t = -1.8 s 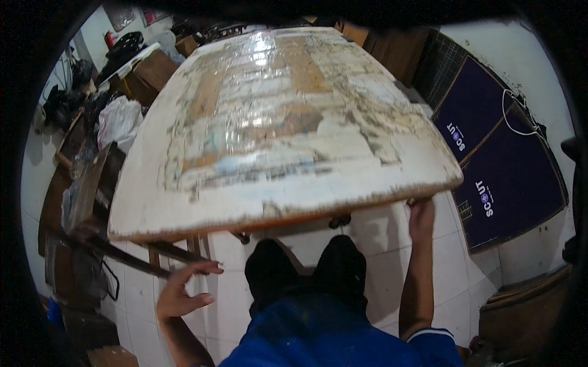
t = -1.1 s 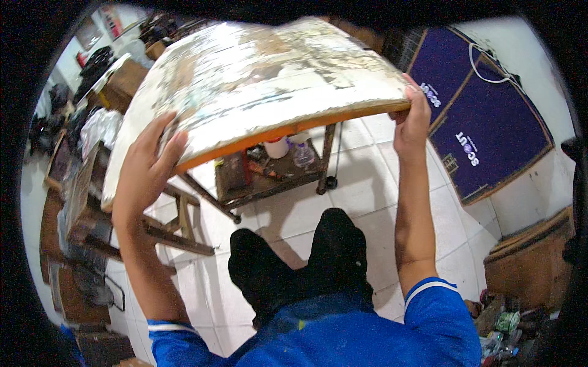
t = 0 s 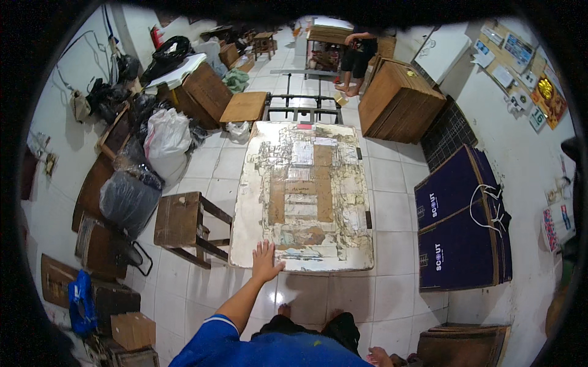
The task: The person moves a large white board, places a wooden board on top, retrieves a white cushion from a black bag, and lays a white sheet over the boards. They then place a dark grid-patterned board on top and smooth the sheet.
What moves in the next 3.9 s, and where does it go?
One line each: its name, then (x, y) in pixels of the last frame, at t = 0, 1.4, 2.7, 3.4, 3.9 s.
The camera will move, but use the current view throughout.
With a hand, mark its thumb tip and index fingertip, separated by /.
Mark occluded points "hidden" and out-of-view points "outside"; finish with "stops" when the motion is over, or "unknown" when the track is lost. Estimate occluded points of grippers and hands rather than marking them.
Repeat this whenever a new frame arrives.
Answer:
large worn white board on a wheeled stand: (303, 191) (305, 186) (300, 181) (307, 166) (305, 177)
roll of clear tape: (340, 99) (340, 99) (340, 77) (328, 78) (328, 78)
left hand: (284, 264)/(271, 243) (354, 253)/(319, 249) (334, 181)/(319, 199) (342, 175)/(323, 192) (346, 177)/(326, 189)
right hand: (369, 349)/(367, 352) (404, 189)/(403, 191) (341, 80)/(340, 81) (329, 112)/(326, 107) (331, 111)/(329, 107)

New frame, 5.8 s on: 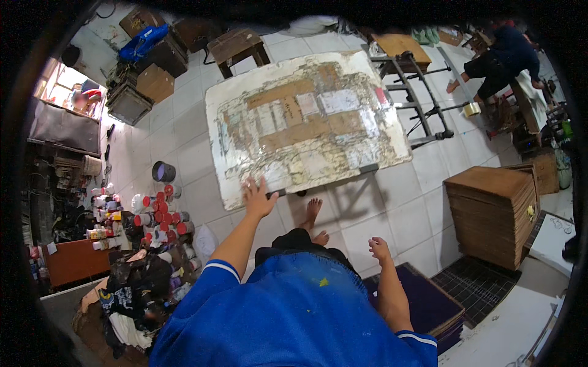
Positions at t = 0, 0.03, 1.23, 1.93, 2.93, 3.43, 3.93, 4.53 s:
large worn white board on a wheeled stand: (303, 121) (304, 122) (321, 125) (333, 141) (301, 110) (303, 118) (297, 117) (323, 139)
left hand: (275, 191)/(261, 176) (277, 194)/(264, 178) (179, 233)/(181, 232) (175, 144)/(176, 147) (190, 78)/(192, 80) (195, 73)/(198, 74) (195, 94)/(196, 95) (236, 93)/(237, 92)
right hand: (371, 238)/(374, 236) (366, 241)/(369, 239) (290, 186)/(293, 197) (301, 207)/(299, 216) (235, 115)/(248, 125) (237, 112)/(252, 129) (210, 133)/(226, 133) (219, 221)/(224, 228)

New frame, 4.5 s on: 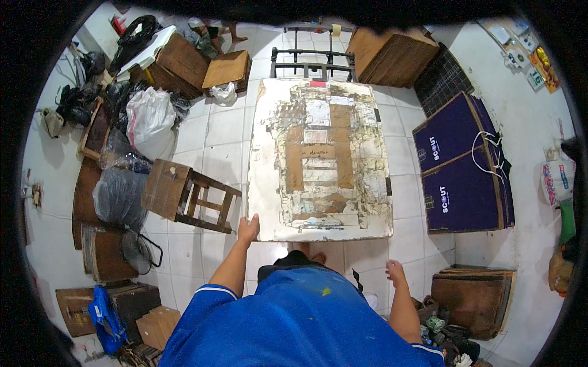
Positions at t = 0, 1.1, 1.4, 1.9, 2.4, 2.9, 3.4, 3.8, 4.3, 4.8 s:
left hand: (256, 216)/(248, 218) (256, 220)/(253, 226) (256, 223)/(248, 228) (260, 221)/(256, 226) (261, 229)/(244, 231) (278, 288)/(270, 291) (254, 295)/(249, 293) (242, 284)/(238, 284) (304, 267)/(295, 266) (348, 250)/(335, 247)
right hand: (385, 260)/(387, 260) (383, 220)/(387, 225) (385, 222)/(387, 228) (386, 226)/(392, 228) (385, 226)/(387, 226) (386, 219)/(387, 221) (374, 237)/(386, 231) (364, 288)/(364, 290) (391, 286)/(389, 288) (421, 267)/(418, 269)

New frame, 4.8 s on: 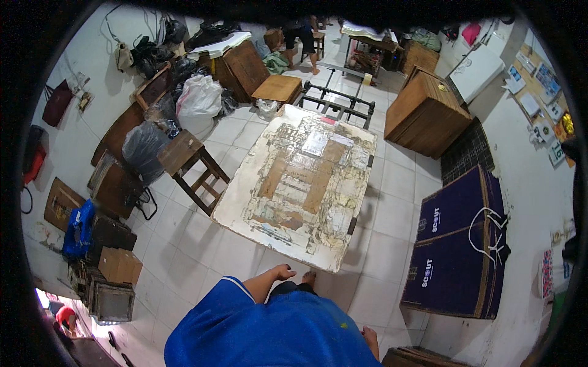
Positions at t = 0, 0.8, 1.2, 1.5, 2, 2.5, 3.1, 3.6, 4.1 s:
large worn white board on a wheeled stand: (301, 182) (301, 182) (305, 179) (299, 179) (298, 163) stops
left hand: (296, 275)/(289, 269) (300, 306)/(291, 307) (257, 325)/(255, 327) (233, 338)/(236, 340) (199, 300)/(203, 304) (166, 249)/(168, 254) (154, 204)/(156, 207) (175, 189)/(176, 192) (183, 161)/(187, 165)
right hand: (363, 325)/(361, 328) (400, 238)/(402, 240) (317, 230)/(323, 213) (274, 236)/(278, 217) (209, 196)/(208, 186) (207, 199)/(211, 199) (221, 194)/(225, 198) (226, 209)/(234, 213) (242, 185)/(247, 188)

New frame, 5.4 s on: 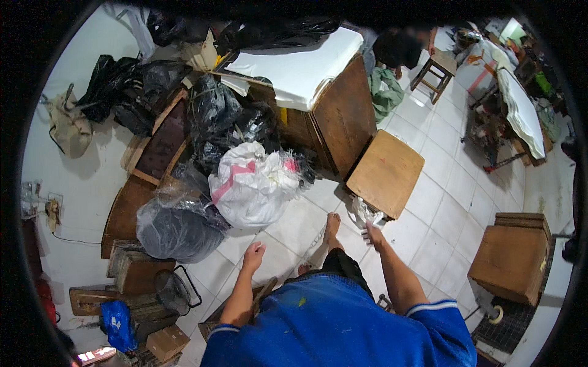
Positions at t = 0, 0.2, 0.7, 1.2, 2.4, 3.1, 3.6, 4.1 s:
brown wooden board: (345, 115) (345, 115) (346, 110) (348, 107) (352, 184) (337, 259) (328, 318) (332, 323)
left hand: (265, 248)/(260, 245) (268, 265)/(265, 265) (281, 267)/(277, 270) (278, 231)/(272, 237) (263, 268)/(261, 267) (265, 281)/(262, 279) (326, 281)/(318, 264) (331, 289)/(326, 274)
right hand: (366, 221)/(362, 229) (347, 150)/(345, 160) (314, 112)/(325, 117) (320, 111)/(331, 97) (345, 217)/(344, 213) (347, 322)/(349, 313) outside/(338, 363) (332, 340)/(336, 337)

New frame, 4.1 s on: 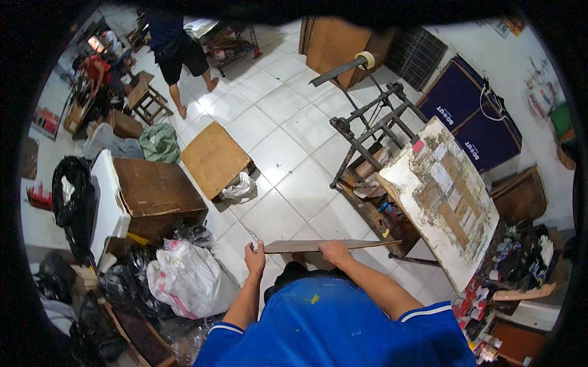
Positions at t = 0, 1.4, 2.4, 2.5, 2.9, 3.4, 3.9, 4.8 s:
brown wooden board: (322, 246) (481, 179) (441, 206) (441, 206) (441, 206) (438, 205) (440, 206) (518, 213)
left hand: (260, 242)/(250, 243) (417, 158)/(412, 160) (394, 159)/(385, 150) (392, 160)/(383, 150) (363, 198)/(358, 190) (368, 192)/(366, 190) (367, 191)/(362, 185) (457, 269)/(479, 219)
right hand: (324, 253)/(322, 248) (518, 154)/(519, 149) (430, 287)/(425, 292) (432, 286)/(426, 290) (432, 282)/(437, 283) (439, 276)/(439, 277) (442, 278)/(439, 278) (538, 213)/(527, 203)

